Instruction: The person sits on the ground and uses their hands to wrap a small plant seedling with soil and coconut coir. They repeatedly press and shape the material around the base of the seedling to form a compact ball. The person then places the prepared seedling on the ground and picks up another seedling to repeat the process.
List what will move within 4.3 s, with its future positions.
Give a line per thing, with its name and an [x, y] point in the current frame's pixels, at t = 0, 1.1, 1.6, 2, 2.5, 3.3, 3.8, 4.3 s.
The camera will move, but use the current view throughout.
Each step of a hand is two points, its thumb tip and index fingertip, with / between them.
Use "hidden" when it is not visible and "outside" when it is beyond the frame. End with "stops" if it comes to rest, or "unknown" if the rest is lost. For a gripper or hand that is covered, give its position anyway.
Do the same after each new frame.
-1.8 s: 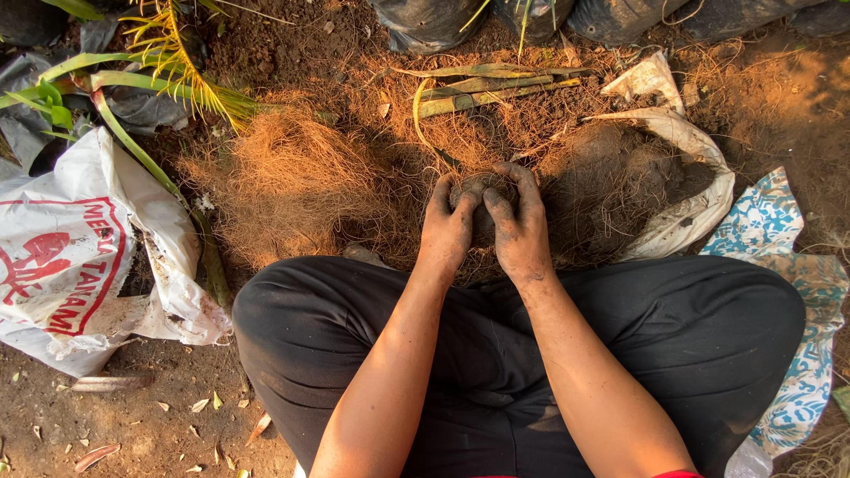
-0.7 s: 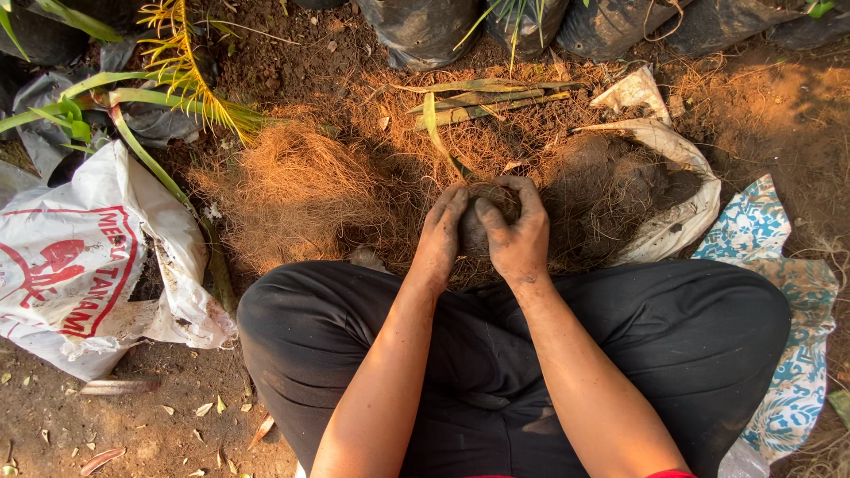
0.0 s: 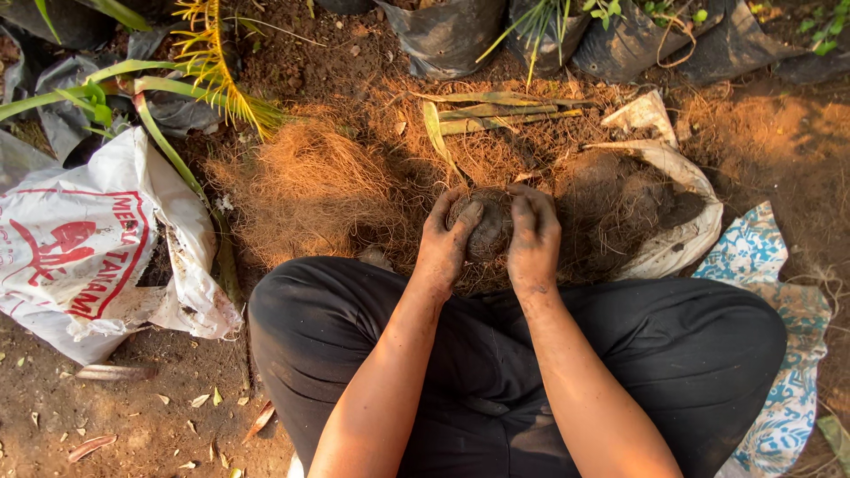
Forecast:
seedling with a round soil ball: [483, 223] [256, 219] [272, 217] [293, 206] [348, 220] [410, 227] [441, 218] [441, 229]
clump of brown coconut coir: [313, 165] [282, 166] [306, 178] [373, 76] [308, 228] [398, 230] [419, 219] [435, 236]
left hand: [473, 209]/[464, 193] [198, 220]/[229, 195] [230, 217]/[241, 208] [250, 202]/[262, 190] [327, 205]/[360, 185] [356, 224]/[378, 210] [319, 228]/[308, 205] [388, 220]/[413, 184]
right hand: [519, 199]/[511, 189] [341, 219]/[331, 158] [345, 186]/[361, 180] [423, 128]/[417, 83] [356, 261]/[352, 199] [405, 292]/[437, 191] [445, 254]/[478, 179] [428, 273]/[469, 195]

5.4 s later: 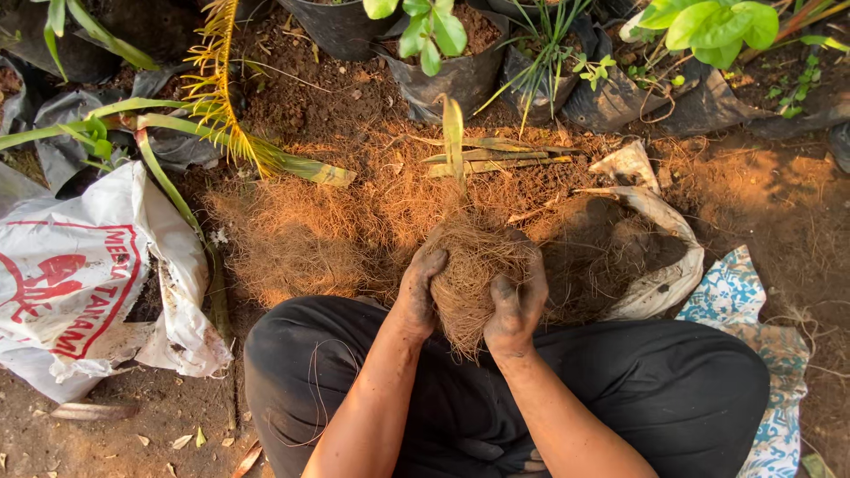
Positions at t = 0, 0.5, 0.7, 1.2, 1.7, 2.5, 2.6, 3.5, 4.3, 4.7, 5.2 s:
seedling with a round soil ball: [471, 272] [479, 277] [449, 256] [396, 235] [411, 238] [425, 229] [430, 230] [442, 236] [450, 240] [445, 235] [442, 234]
clump of brown coconut coir: [471, 281] [479, 284] [452, 263] [402, 242] [418, 245] [434, 239] [440, 243] [463, 279] [473, 288] [454, 258] [454, 261]
thin tan string: hidden hidden [521, 220] [514, 225] [501, 243] [511, 252] [513, 256] hidden hidden [440, 231] [432, 224]
left hand: [441, 251]/[457, 222] [447, 268]/[466, 232] [425, 241]/[426, 208] [358, 220]/[360, 206] [391, 222]/[364, 216] [430, 221]/[402, 204] [444, 224]/[412, 205] [473, 247]/[407, 188] [482, 258]/[428, 198] [456, 235]/[422, 205] [446, 235]/[423, 214]
right hand: [504, 277]/[511, 236] [517, 248]/[507, 229] [544, 220]/[540, 215] [538, 208]/[535, 199] [478, 188]/[471, 192] [727, 10]/[696, 16] [602, 35]/[594, 36] [429, 227]/[438, 222] [439, 235]/[448, 225] [454, 247]/[460, 229] [454, 245]/[456, 223]

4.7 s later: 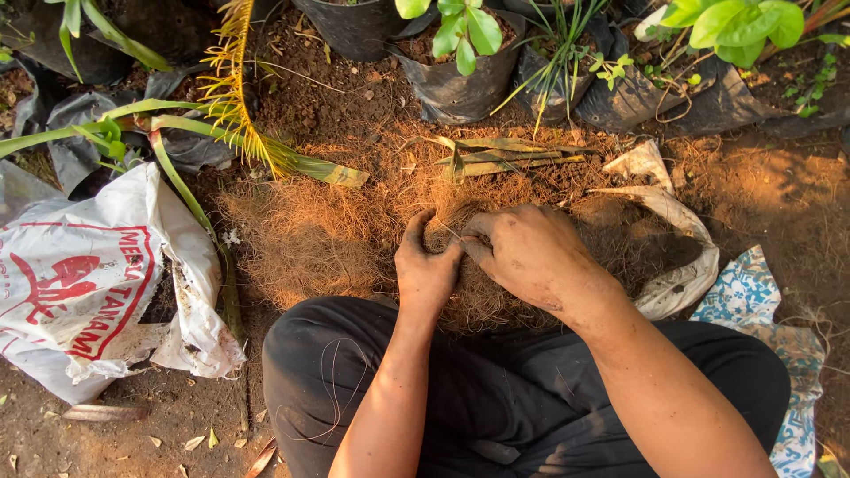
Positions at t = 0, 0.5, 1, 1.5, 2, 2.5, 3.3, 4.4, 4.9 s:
seedling with a round soil ball: [454, 236] [451, 235] [441, 256] [492, 301] [489, 312] [477, 295] [450, 262] [482, 290] [495, 282]
clump of brown coconut coir: [464, 259] [463, 262] [441, 270] [487, 313] [485, 324] [476, 308] [453, 275] [478, 301] [493, 292]
thin tan string: [452, 231] [444, 225] [484, 271] [492, 258] [502, 242] [515, 222] [525, 215] hidden hidden
left hand: [466, 236]/[431, 206] [455, 236]/[431, 216] [397, 244]/[439, 219] [469, 268]/[478, 257] [500, 294]/[470, 255] [486, 272]/[452, 241] [418, 219]/[403, 215] [468, 262]/[467, 247] [488, 267]/[462, 236]
right hand: [466, 248]/[471, 229] [467, 244]/[468, 223] [520, 262]/[517, 252] [482, 204]/[478, 211] [504, 180]/[469, 165] [520, 108]/[507, 55] [612, 202]/[602, 116] [493, 223]/[485, 219] [507, 187]/[489, 186]

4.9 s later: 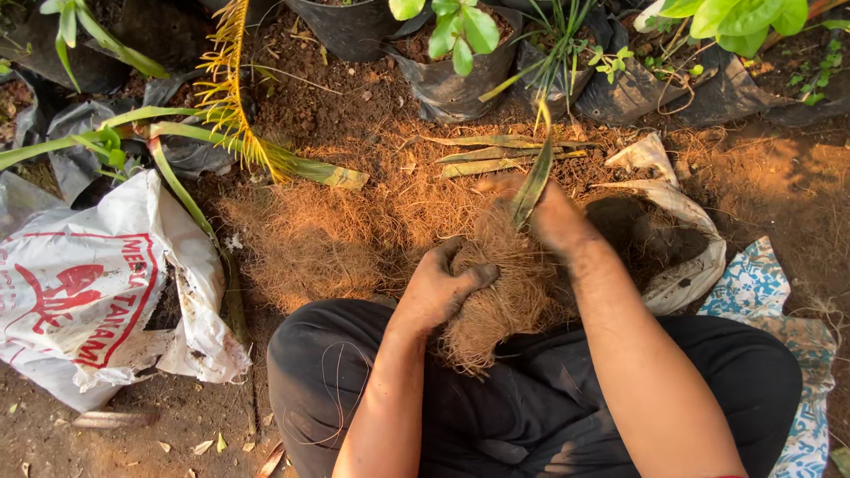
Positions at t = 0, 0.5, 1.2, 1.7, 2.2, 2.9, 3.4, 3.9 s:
seedling with a round soil ball: [498, 285] [478, 263] stops
clump of brown coconut coir: [497, 296] [478, 263] stops
left hand: [491, 271]/[464, 240] [488, 272]/[444, 228] [492, 267]/[446, 225] [490, 268]/[453, 228] stops
right hand: [508, 190]/[491, 189] [459, 229]/[465, 198] [470, 235]/[476, 220] [479, 239]/[482, 230] [491, 254]/[499, 241] [489, 245]/[490, 227] [486, 254]/[496, 247] [477, 244]/[489, 251]

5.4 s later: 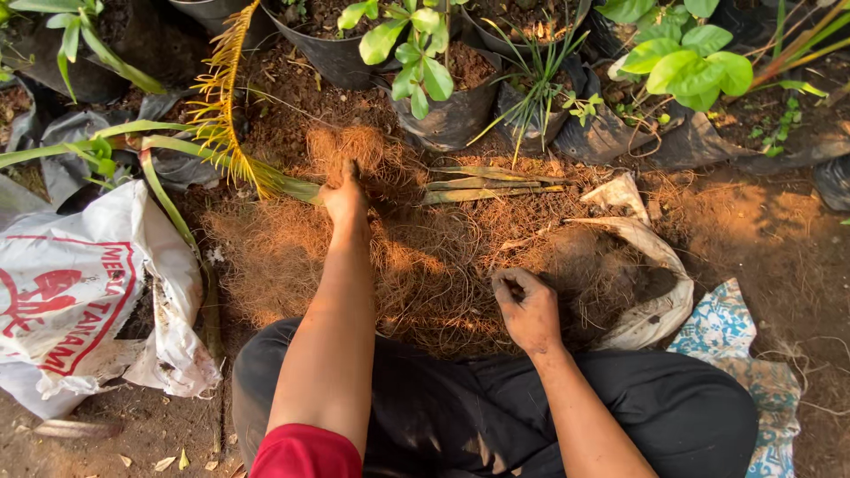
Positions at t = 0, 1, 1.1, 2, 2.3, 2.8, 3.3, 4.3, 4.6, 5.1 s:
seedling with a round soil ball: [348, 157] [359, 195] [355, 203] [349, 121] [348, 124] [347, 115] [347, 113] [343, 135] stops
clump of brown coconut coir: [348, 157] [358, 196] [355, 203] [349, 121] [347, 124] [347, 115] [346, 113] [343, 137] stops
left hand: [345, 158]/[320, 187] [443, 170]/[427, 142] [439, 184]/[426, 166] [376, 164]/[385, 126] [371, 177]/[384, 120] [355, 143]/[365, 101] [377, 150]/[370, 97] [436, 220]/[421, 170] [493, 291]/[485, 259] [485, 272]/[480, 255]
right hand: [495, 283]/[495, 276] [497, 277]/[495, 272] [496, 275]/[496, 272] [490, 277]/[491, 271] [490, 278]/[491, 271] [490, 279]/[491, 272] [491, 279]/[492, 272] [492, 279]/[492, 271] [501, 270]/[500, 261] [523, 232]/[526, 218]

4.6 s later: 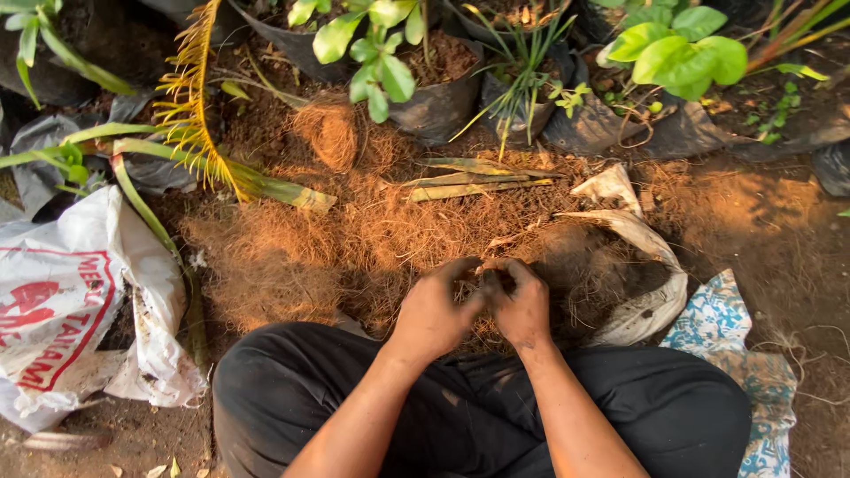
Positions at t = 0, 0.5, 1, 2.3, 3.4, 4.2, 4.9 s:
seedling with a long narrow leaf: [478, 167] [478, 167] [461, 173] [444, 180] [490, 190] [488, 189] [423, 177]
lump of dark damp soil: hidden hidden hidden [582, 268] [492, 252] [483, 259] [465, 251]
left hand: [480, 293]/[471, 260] [472, 273]/[467, 256] [490, 281]/[483, 261] [476, 265]/[459, 221] [485, 268]/[473, 246] [480, 260]/[477, 249] [460, 245]/[443, 237]
right hand: [489, 270]/[488, 261] [510, 230]/[514, 216] [517, 192]/[520, 189] [606, 260]/[620, 230] [490, 282]/[498, 230] [482, 278]/[484, 249] [461, 266]/[487, 253]

